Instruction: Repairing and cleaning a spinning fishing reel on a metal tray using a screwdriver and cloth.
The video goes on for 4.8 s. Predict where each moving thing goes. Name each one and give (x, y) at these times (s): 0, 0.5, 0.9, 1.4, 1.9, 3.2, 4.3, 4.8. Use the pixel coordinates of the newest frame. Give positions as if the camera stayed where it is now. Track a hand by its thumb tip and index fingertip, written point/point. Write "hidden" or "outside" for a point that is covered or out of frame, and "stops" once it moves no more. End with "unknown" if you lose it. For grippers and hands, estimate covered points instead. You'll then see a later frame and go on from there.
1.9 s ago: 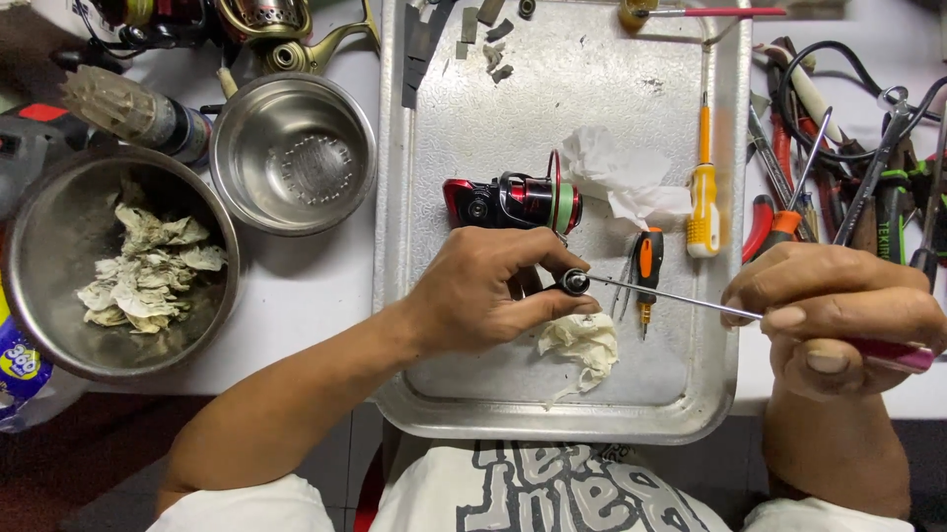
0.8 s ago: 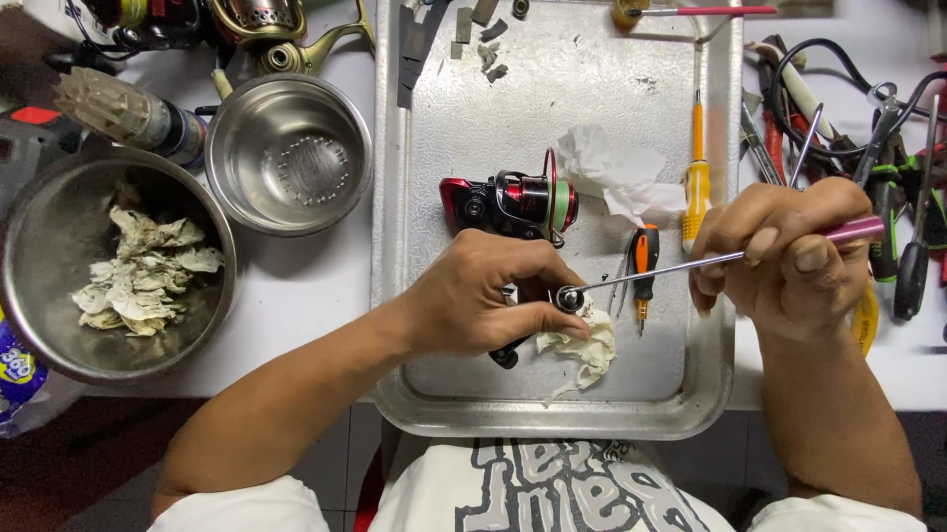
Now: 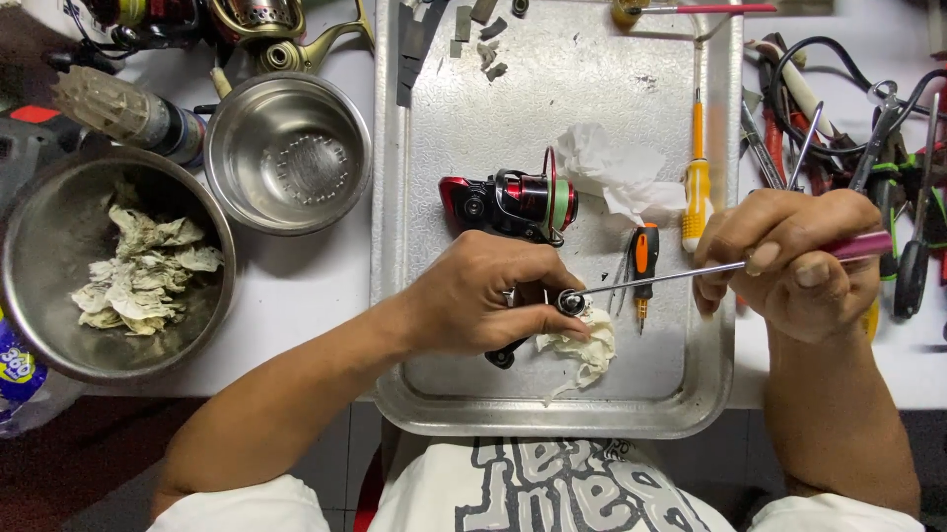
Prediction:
long screwdriver with pink handle: (743, 266) (752, 280) (732, 282) (738, 286) (747, 287) (748, 288) (751, 291) (726, 288)
black reel crank handle: (552, 313) (553, 317) (568, 339) (557, 323) (561, 325) (561, 315) (561, 318) (563, 341)
left hand: (579, 333)/(575, 298) (581, 342)/(566, 306) (579, 368)/(584, 336) (576, 352)/(571, 319) (580, 361)/(571, 325) (577, 341)/(586, 306) (577, 354)/(579, 317) (567, 366)/(598, 342)
right hand: (802, 263)/(758, 266) (810, 281)/(757, 286) (783, 273)/(741, 286) (785, 288)/(745, 289) (802, 287)/(760, 292) (806, 296)/(758, 291) (809, 302)/(761, 293) (776, 283)/(739, 292)

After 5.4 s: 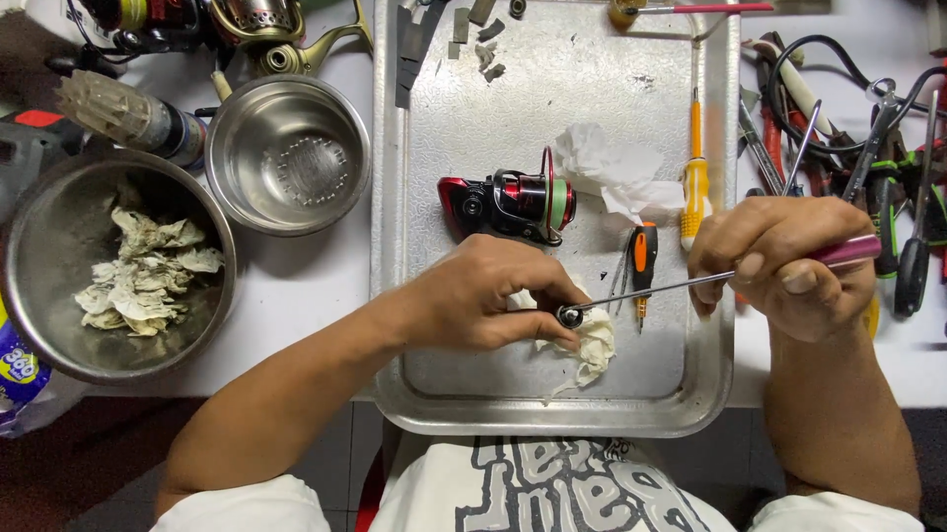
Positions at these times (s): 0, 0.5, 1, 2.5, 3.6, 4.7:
long screwdriver with pink handle: (734, 275) (741, 271) (719, 270) (723, 265) (732, 283) (749, 289)
black reel crank handle: (559, 315) (548, 312) (563, 333) (564, 332) (566, 334) (551, 311)
left hand: (571, 346)/(585, 310) (573, 335)/(570, 294) (568, 354)/(591, 328) (572, 353)/(594, 326) (574, 368)/(587, 335) (580, 331)/(570, 294)
right hand: (787, 274)/(745, 280) (801, 271)/(752, 277) (774, 259)/(733, 270) (780, 249)/(740, 261) (780, 278)/(743, 284) (811, 301)/(767, 285)

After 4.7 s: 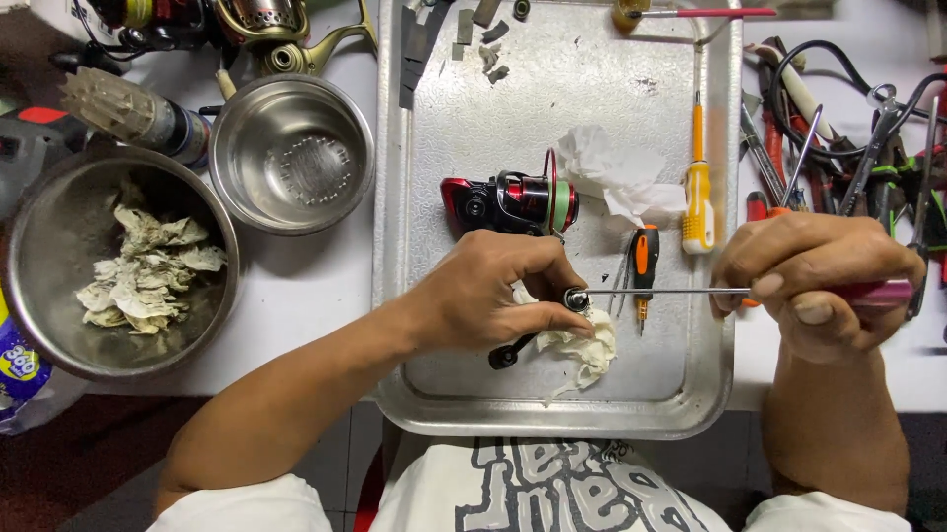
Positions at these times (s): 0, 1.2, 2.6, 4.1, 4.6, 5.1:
long screwdriver with pink handle: (752, 291) (810, 241) (798, 245) (824, 270) (789, 315) (778, 320)
black reel crank handle: (553, 312) (553, 322) (605, 261) (594, 274) (585, 266) (567, 284)
left hand: (583, 332)/(573, 295) (581, 350)/(578, 304) (580, 252)/(600, 247) (582, 290)/(619, 253) (580, 278)/(609, 248) (582, 305)/(608, 273)
right hand: (814, 304)/(770, 288) (920, 224)/(842, 231) (868, 229)/(824, 220) (915, 268)/(850, 251) (848, 372)/(782, 316) (827, 365)/(790, 318)

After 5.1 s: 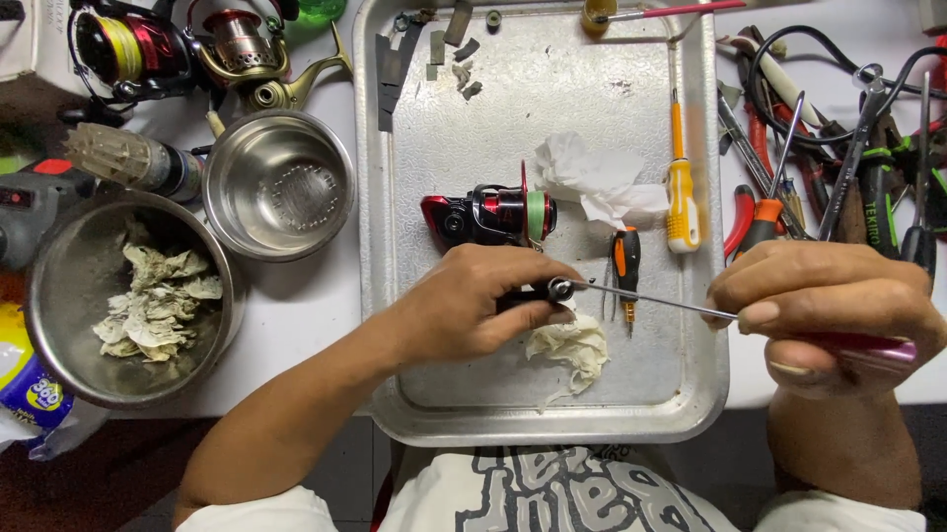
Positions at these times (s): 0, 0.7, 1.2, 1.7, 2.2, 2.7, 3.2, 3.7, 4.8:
long screwdriver with pink handle: (746, 319) (691, 283) (680, 259) (762, 241) (801, 246) (784, 299) (759, 307) (744, 294) (732, 272)
black reel crank handle: (542, 293) (550, 357) (538, 341) (544, 348) (544, 326) (545, 305) (544, 302) (544, 300) (549, 312)
left hand: (557, 313)/(582, 279) (552, 375)/(586, 369) (546, 364)/(581, 362) (556, 358)/(581, 333) (590, 454)/(622, 434) (558, 318)/(577, 286) (555, 313)/(574, 286) (554, 312)/(573, 283) (555, 327)/(581, 302)
right hand: (793, 364)/(761, 317) (725, 262)/(700, 277) (739, 224)/(706, 245) (864, 197)/(794, 217) (889, 240)/(841, 222) (885, 295)/(818, 295) (849, 337)/(797, 293) (815, 311)/(766, 269) (787, 241)/(750, 250)

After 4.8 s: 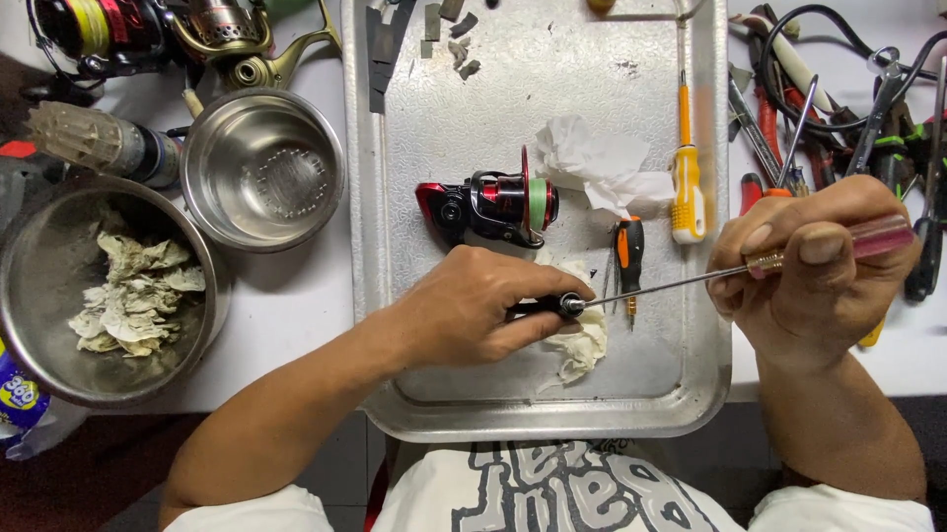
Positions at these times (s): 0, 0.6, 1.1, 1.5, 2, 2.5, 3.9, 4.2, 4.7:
long screwdriver with pink handle: (749, 267) (732, 263) (722, 256) (738, 245) (763, 237) (761, 243) (802, 282) (791, 311) (660, 267)
left hand: (558, 322)/(585, 296) (573, 326)/(550, 293) (579, 324)/(525, 299) (561, 306)/(568, 275) (565, 309)/(582, 266) (568, 308)/(587, 269) (563, 312)/(595, 279) (569, 327)/(610, 295) (565, 331)/(554, 275)
right hand: (812, 237)/(767, 244) (808, 232)/(766, 236) (790, 222)/(748, 231) (820, 198)/(770, 220) (855, 187)/(793, 207) (854, 196)/(786, 212) (921, 270)/(839, 263) (902, 310)/(838, 297) (654, 249)/(664, 260)

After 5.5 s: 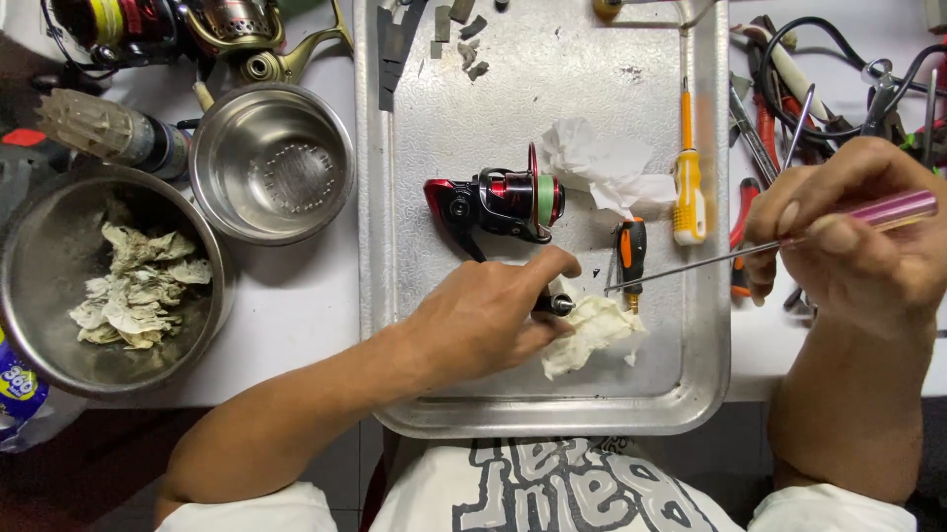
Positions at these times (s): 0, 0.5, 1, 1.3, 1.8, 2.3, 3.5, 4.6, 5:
long screwdriver with pink handle: (778, 244) (765, 314) (750, 335) (712, 317) (697, 321) (698, 320) (703, 329) (717, 329) (710, 341)
black reel crank handle: (550, 304) (548, 289) (533, 269) (527, 259) (525, 274) (527, 270) (533, 278) (546, 294) (543, 306)
left hand: (571, 332)/(568, 274) (567, 305)/(560, 283) (572, 281)/(581, 262) (562, 269)/(570, 262) (577, 296)/(577, 257) (579, 289)/(567, 262) (588, 301)/(550, 285) (590, 315)/(554, 300) (588, 327)/(532, 315)
right hand: (821, 224)/(801, 215) (834, 336)/(780, 314) (793, 360)/(741, 337) (731, 337)/(706, 318) (707, 339)/(690, 321) (712, 338)/(699, 324) (696, 353)/(689, 336) (718, 342)/(705, 332) (677, 348)/(696, 357)

